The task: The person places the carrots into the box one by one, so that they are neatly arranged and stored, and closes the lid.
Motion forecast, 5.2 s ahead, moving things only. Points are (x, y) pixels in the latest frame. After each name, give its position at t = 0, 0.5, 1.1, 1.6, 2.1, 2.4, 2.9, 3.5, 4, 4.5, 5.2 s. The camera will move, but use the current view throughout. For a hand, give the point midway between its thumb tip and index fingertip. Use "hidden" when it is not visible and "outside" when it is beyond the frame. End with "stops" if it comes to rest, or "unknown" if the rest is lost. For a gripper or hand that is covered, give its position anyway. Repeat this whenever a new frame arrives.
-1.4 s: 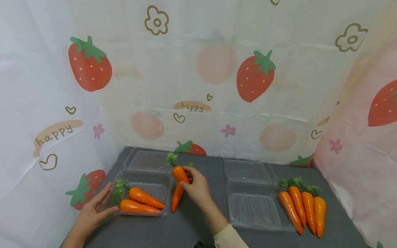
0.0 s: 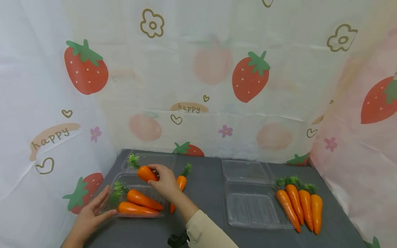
orange toy carrot: (148, 174) (144, 172) (142, 182) (140, 186) (140, 186) (140, 187) (141, 187) (142, 188) (146, 190) stops
right hand: (149, 170) (145, 168) (144, 177) (142, 180) (144, 181) (145, 181) (145, 181) (146, 177) (157, 171) (171, 173) (185, 174)

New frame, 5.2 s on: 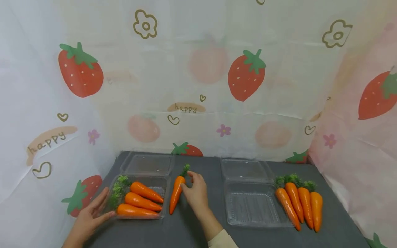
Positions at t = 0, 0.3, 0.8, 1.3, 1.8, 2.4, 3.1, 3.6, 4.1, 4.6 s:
orange toy carrot: (177, 191) (177, 191) (177, 191) (177, 191) (177, 188) (177, 188) (184, 190) (185, 187) (179, 185) (172, 187)
right hand: (183, 174) (185, 175) (182, 178) (182, 176) (178, 175) (177, 177) (181, 178) (182, 176) (177, 175) (169, 178)

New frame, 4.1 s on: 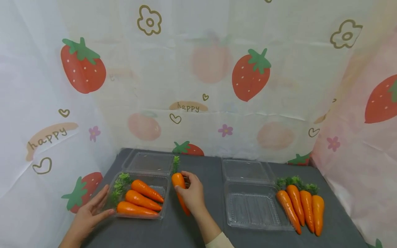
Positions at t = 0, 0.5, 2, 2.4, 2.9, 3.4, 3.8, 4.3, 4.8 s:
orange toy carrot: (180, 186) (173, 187) (147, 186) (142, 187) (137, 188) (136, 193) (135, 196) (133, 198) (133, 200)
right hand: (177, 175) (170, 177) (145, 178) (141, 178) (137, 179) (135, 185) (135, 188) (133, 191) (134, 192)

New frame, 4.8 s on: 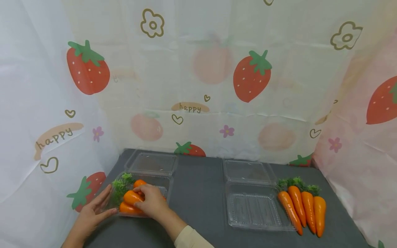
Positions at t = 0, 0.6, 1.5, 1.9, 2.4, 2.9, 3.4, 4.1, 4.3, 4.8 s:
orange toy carrot: (135, 199) (137, 199) (144, 204) stops
left hand: (118, 191) (119, 191) (122, 193) (120, 193) (118, 179) (123, 174) (125, 172) stops
right hand: (136, 192) (142, 193) (156, 189) (167, 182) (175, 175) stops

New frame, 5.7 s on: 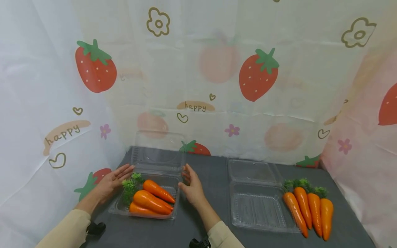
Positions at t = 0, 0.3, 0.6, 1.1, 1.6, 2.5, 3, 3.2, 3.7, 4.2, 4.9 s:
left hand: (131, 169) (131, 169) (131, 169) (132, 169) (132, 171) (129, 170) (124, 173) (123, 176) (119, 188) (118, 196) (121, 195)
right hand: (181, 170) (181, 170) (180, 171) (180, 172) (182, 170) (180, 174) (181, 174) (180, 176) (179, 183) (177, 191) (177, 194)

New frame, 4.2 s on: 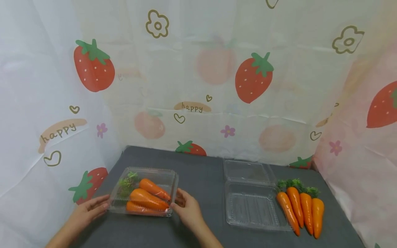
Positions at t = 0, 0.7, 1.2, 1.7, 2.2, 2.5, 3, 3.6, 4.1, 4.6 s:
orange toy carrot: (153, 188) (153, 187) (155, 184) (158, 180) (160, 177) stops
orange toy carrot: (147, 198) (148, 198) (150, 194) (153, 189) (155, 185) stops
clear plastic clamshell box: (145, 192) (146, 191) (148, 187) (151, 183) (153, 179) stops
left hand: (114, 195) (117, 194) (119, 191) (123, 186) stops

